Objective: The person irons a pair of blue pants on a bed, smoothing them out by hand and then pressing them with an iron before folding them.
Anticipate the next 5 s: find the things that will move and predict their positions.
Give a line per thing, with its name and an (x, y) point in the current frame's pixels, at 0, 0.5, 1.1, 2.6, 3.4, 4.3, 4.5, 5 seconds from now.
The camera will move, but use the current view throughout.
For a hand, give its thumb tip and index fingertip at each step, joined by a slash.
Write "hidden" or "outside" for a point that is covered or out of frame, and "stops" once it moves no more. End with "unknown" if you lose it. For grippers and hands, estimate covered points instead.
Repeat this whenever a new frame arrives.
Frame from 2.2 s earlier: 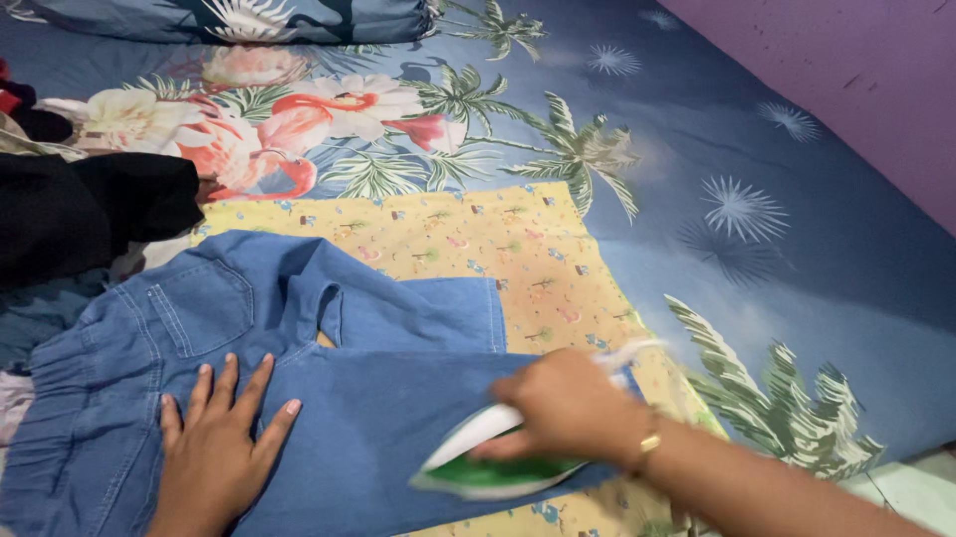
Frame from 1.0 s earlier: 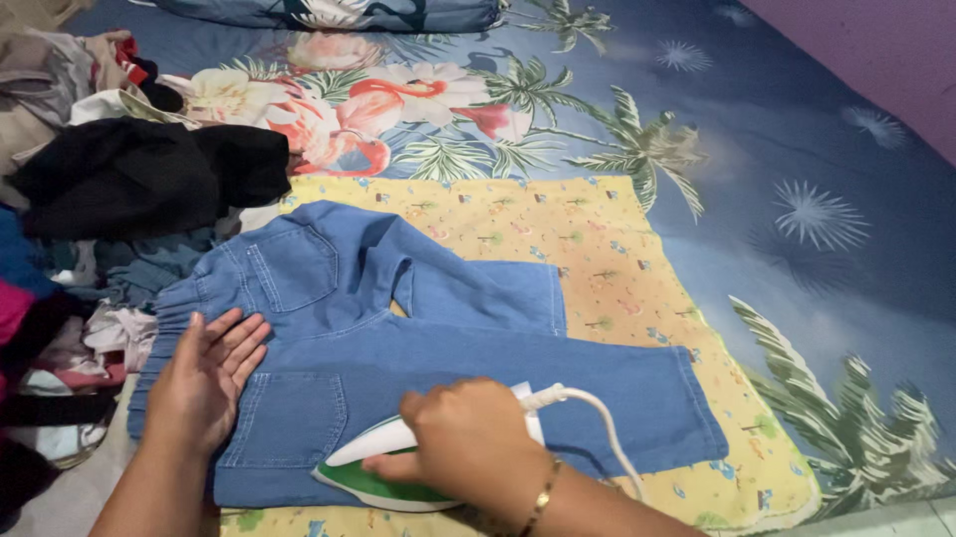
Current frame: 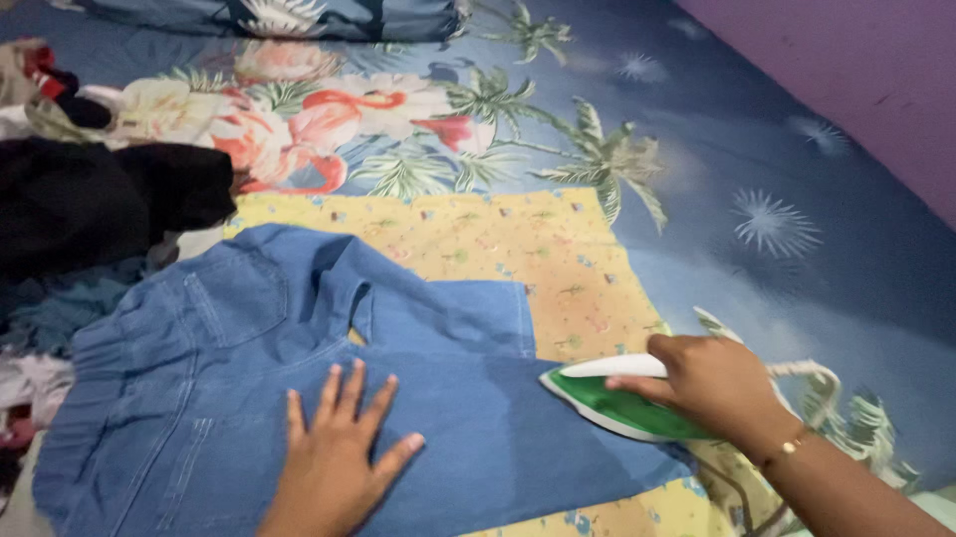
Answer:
green and white iron: (639, 398) (417, 411) (616, 342) (597, 291) stops
blue denim pants with pink bows: (336, 388) (336, 388) (336, 388) (288, 349) (228, 431) (465, 384) (449, 405) (461, 419)
left hand: (414, 442)/(390, 374) (288, 438)/(278, 385) (311, 484)/(294, 402) (170, 415)/(183, 336) outside (192, 427)/(236, 383) (203, 504)/(221, 424) (264, 373)/(188, 394)
right hand: (613, 388)/(658, 371) (377, 384)/(445, 368) (595, 318)/(647, 318) (298, 274)/(307, 265) (606, 441)/(575, 373) (640, 402)/(612, 381) (636, 457)/(616, 423) (488, 369)/(498, 358)

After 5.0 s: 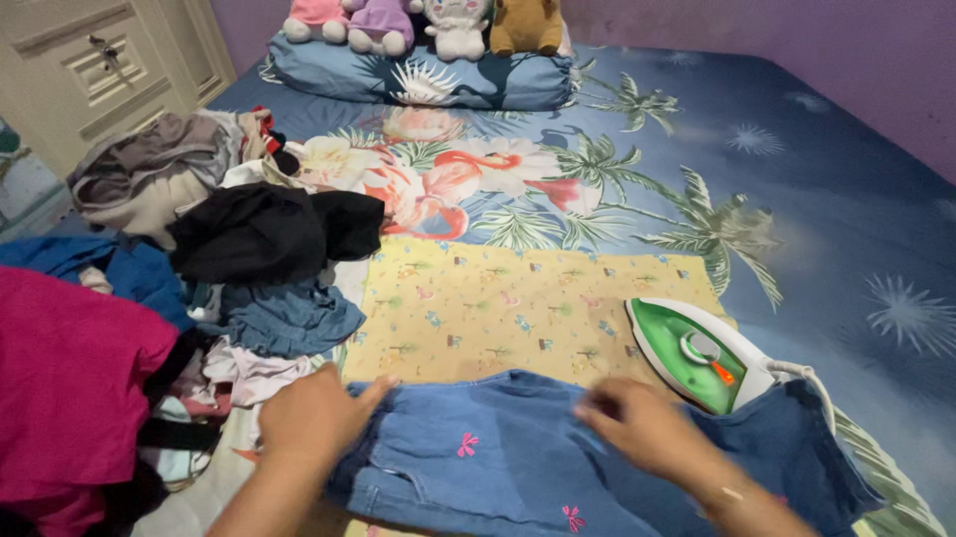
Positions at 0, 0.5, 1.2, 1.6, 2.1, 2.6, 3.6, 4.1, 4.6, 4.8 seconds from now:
green and white iron: (699, 355) (699, 355) (699, 355) (699, 355) (689, 352) (576, 346) (434, 470) (428, 465) (475, 470) (444, 412)
left hand: (390, 386)/(330, 394) (348, 371)/(333, 371) (338, 369)/(341, 364) (399, 403)/(367, 418) (404, 428)/(390, 436) (389, 437)/(391, 428) (332, 397)/(314, 393) (325, 381)/(317, 380) (322, 380)/(305, 379) (311, 426)/(278, 430)
right hand: (581, 414)/(589, 406) (515, 362)/(524, 365) (444, 501)/(455, 378) (486, 431)/(508, 357) (658, 309)/(699, 319) (547, 314)/(590, 305) (418, 456)/(473, 428) (400, 460)/(452, 430) (455, 455)/(505, 422) (430, 387)/(484, 372)

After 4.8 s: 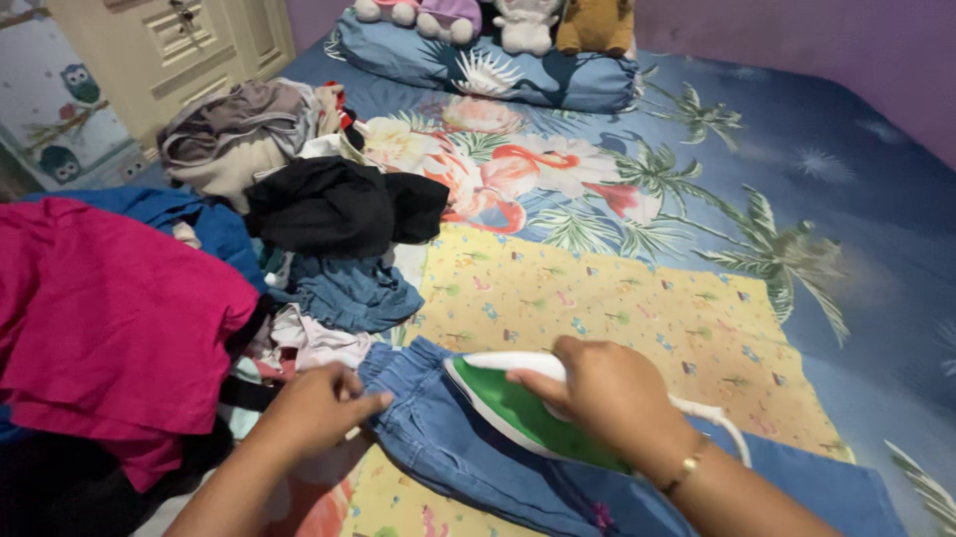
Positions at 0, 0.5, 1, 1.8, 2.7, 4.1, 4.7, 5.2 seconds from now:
green and white iron: (544, 406) (449, 380) (447, 389) (533, 459) (512, 459) (634, 422) (684, 503) (627, 525)
left hand: (384, 403)/(352, 402) (356, 406)/(350, 416) (350, 414)/(346, 418) (383, 405)/(368, 388) (392, 375)/(367, 362) outside/(531, 526) (495, 487)/(473, 464) (456, 480)/(426, 488)
right hand: (515, 380)/(566, 372) (424, 366)/(470, 356) (420, 351)/(476, 345) (506, 436)/(546, 420) (477, 442)/(529, 428) (592, 397)/(641, 395) (645, 474)/(684, 460) (591, 521)/(639, 495)

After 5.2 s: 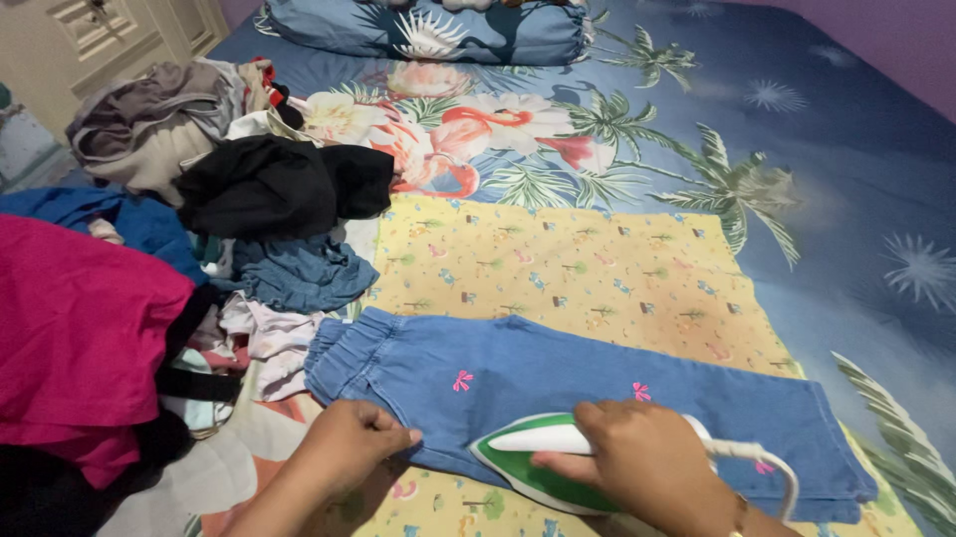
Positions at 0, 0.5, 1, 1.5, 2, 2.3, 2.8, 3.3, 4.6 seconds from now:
green and white iron: (571, 462) (559, 456) (492, 440) (584, 368) (649, 379) (651, 377) (733, 404) (744, 424) (772, 477)
left hand: (416, 441)/(387, 452) (399, 417)/(381, 431) (441, 315)/(441, 303) (464, 367)/(444, 321) (411, 309)/(388, 314) (459, 314)/(453, 299) (491, 361)/(486, 328) (538, 411)/(524, 334) (438, 371)/(422, 319)
right hand: (542, 464)/(590, 435) (532, 458)/(580, 422) (452, 435)/(500, 411) (553, 343)/(600, 338) (614, 336)/(663, 335) (624, 333)/(673, 343) (703, 354)/(748, 364) (729, 409)/(753, 383) (757, 464)/(786, 436)

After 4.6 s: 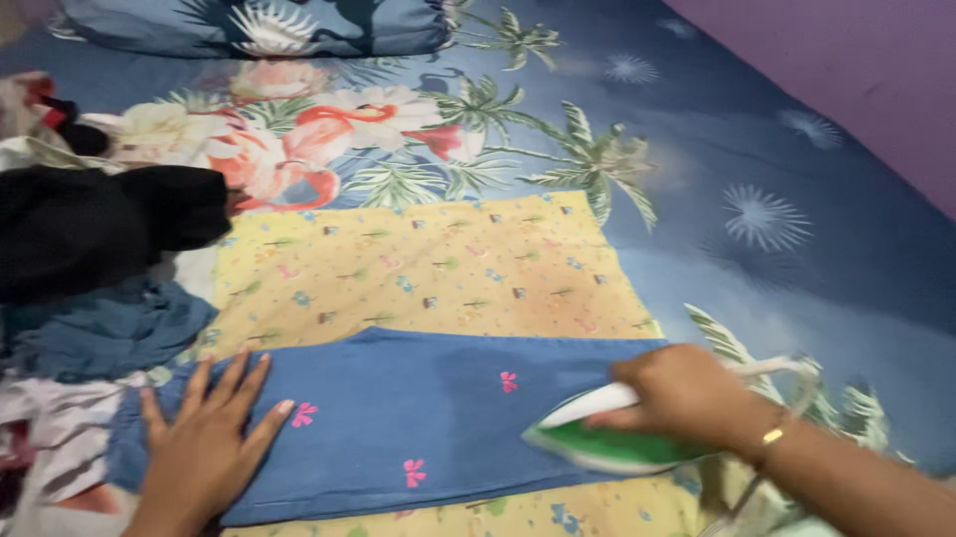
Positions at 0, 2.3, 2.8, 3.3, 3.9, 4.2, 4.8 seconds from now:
green and white iron: (620, 431) (591, 282) stops
blue denim pants with pink bows: (415, 422) (425, 409) (412, 407) (410, 413) (418, 414) (411, 408) (362, 422)
left hand: (286, 408)/(260, 354) (233, 436)/(139, 428) (160, 410)/(115, 415) (290, 379)/(263, 347) (477, 428)/(437, 332) (564, 472)/(532, 364) (526, 452)/(500, 410)
right hand: (596, 428)/(622, 393) (687, 408)/(705, 399) (692, 387)/(699, 387) (668, 400)/(687, 397) (671, 396)/(683, 362) (670, 382)/(646, 345) (471, 353)/(461, 297)

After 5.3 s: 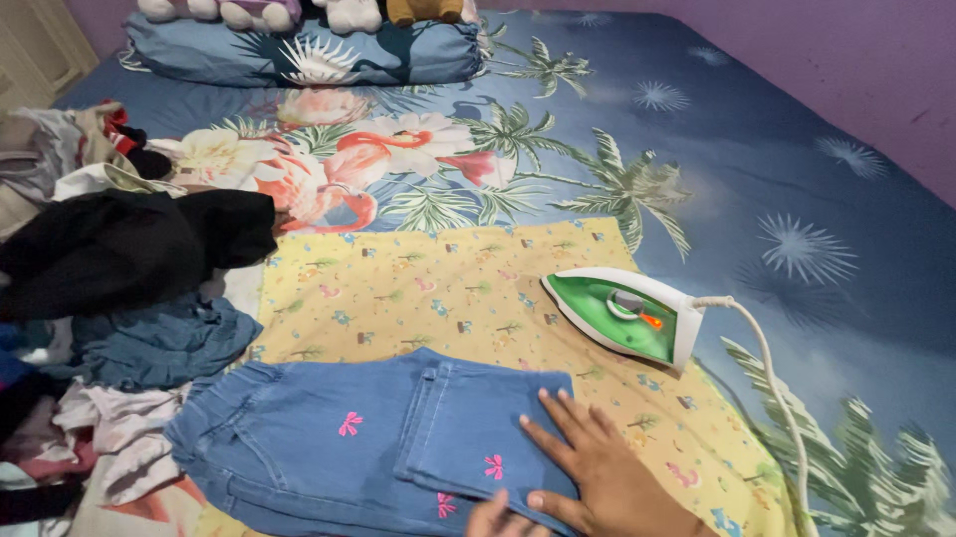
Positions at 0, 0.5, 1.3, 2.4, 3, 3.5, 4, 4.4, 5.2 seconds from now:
green and white iron: (624, 313) (624, 313) (624, 313) (624, 313) (624, 313) (626, 318) (525, 471) (479, 503) (501, 414)
left hand: (522, 470)/(526, 448) (450, 439)/(416, 384) (468, 442)/(471, 376) (449, 496)/(433, 408) (509, 469)/(491, 394) (457, 476)/(418, 369) (350, 471)/(318, 402) (326, 456)/(303, 400) (423, 514)/(390, 485)
right hand: (531, 496)/(525, 417) (562, 404)/(545, 368) (571, 370)/(543, 353) (564, 513)/(573, 467) (491, 525)/(510, 397) (602, 299)/(638, 277) (506, 453)/(556, 423) (450, 501)/(509, 463) (468, 399)/(521, 385)

